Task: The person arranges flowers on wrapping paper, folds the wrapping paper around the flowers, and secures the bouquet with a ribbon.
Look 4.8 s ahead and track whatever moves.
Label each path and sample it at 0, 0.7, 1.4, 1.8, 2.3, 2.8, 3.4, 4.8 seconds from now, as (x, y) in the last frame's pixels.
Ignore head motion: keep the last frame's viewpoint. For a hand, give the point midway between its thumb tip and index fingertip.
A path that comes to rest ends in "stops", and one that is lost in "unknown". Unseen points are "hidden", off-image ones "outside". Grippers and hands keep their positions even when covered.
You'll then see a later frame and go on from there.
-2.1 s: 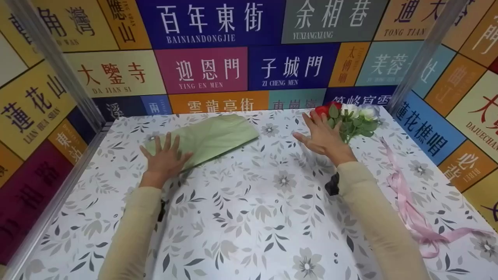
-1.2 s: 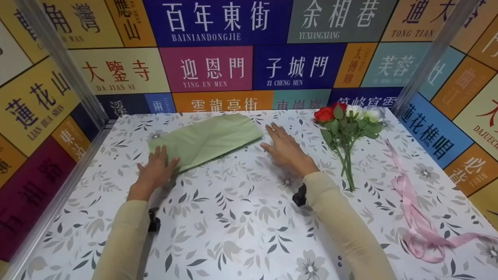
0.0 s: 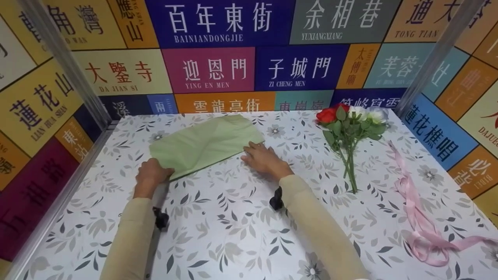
green and tan wrapping paper: (209, 144) (210, 146) (229, 140) (236, 142) (246, 157) (253, 169) (254, 176) (252, 185)
left hand: (173, 166) (171, 154) (209, 152) (226, 165) (239, 191) (228, 184) (209, 183) (210, 185)
right hand: (248, 149) (252, 148) (267, 120) (286, 110) (300, 122) (311, 147) (320, 160) (352, 155)

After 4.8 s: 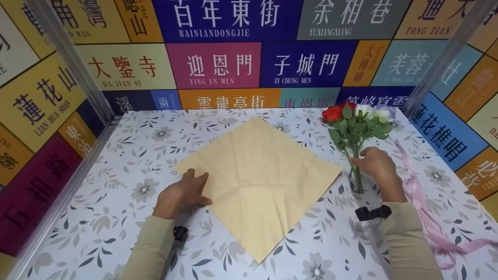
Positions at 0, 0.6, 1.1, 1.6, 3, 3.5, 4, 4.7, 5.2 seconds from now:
open red rose: (345, 142) (345, 142) (345, 142) (345, 143) (329, 136) (303, 133) (272, 131) (250, 136) (244, 140)
right hand: (359, 155) (359, 166) (363, 163) (367, 164) (338, 152) (311, 148) (280, 146) (256, 151) (251, 154)

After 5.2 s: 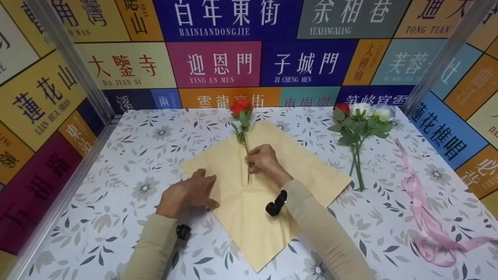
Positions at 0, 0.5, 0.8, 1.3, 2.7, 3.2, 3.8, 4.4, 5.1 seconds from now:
dark red rosebud: (352, 143) (352, 143) (352, 143) (352, 143) (352, 143) (352, 142) (352, 142) (342, 136) (317, 134)
right hand: (251, 153) (250, 153) (252, 153) (271, 145) (352, 145) (358, 152) (360, 153) (349, 145) (324, 142)

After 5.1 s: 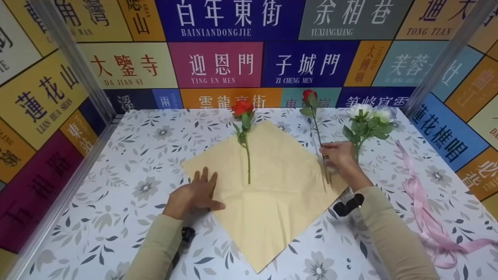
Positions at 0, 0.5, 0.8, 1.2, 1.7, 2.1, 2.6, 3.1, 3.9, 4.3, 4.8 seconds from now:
dark red rosebud: (318, 135) (297, 135) (286, 136) (271, 139) (260, 141) (255, 141) stops
right hand: (325, 143) (305, 143) (294, 144) (279, 147) (266, 149) (260, 150) (257, 149) (268, 146) (317, 143) (338, 143) (354, 150)

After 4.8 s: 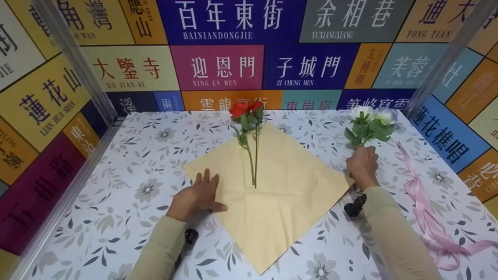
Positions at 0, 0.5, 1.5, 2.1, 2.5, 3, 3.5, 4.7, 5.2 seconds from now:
white rose: (359, 142) (359, 142) (354, 139) (338, 134) (328, 115) (311, 107) (285, 116) (254, 137) (256, 138)
right hand: (356, 152) (359, 159) (357, 150) (342, 143) (334, 129) (317, 122) (293, 130) (260, 151) (264, 150)

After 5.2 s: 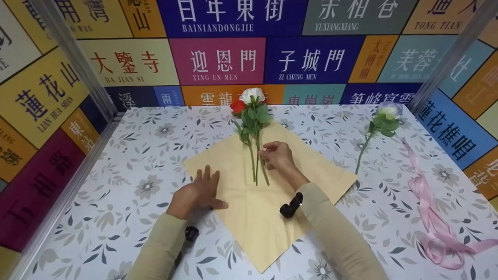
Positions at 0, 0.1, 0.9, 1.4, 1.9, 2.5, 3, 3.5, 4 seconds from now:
pale lavender rose: (373, 131) (373, 131) (373, 131) (373, 131) (374, 131) (369, 131) (360, 129) (334, 115) (308, 114)
right hand: (265, 146) (268, 144) (319, 138) (349, 142) (360, 155) (361, 157) (360, 144) (336, 133) (311, 135)

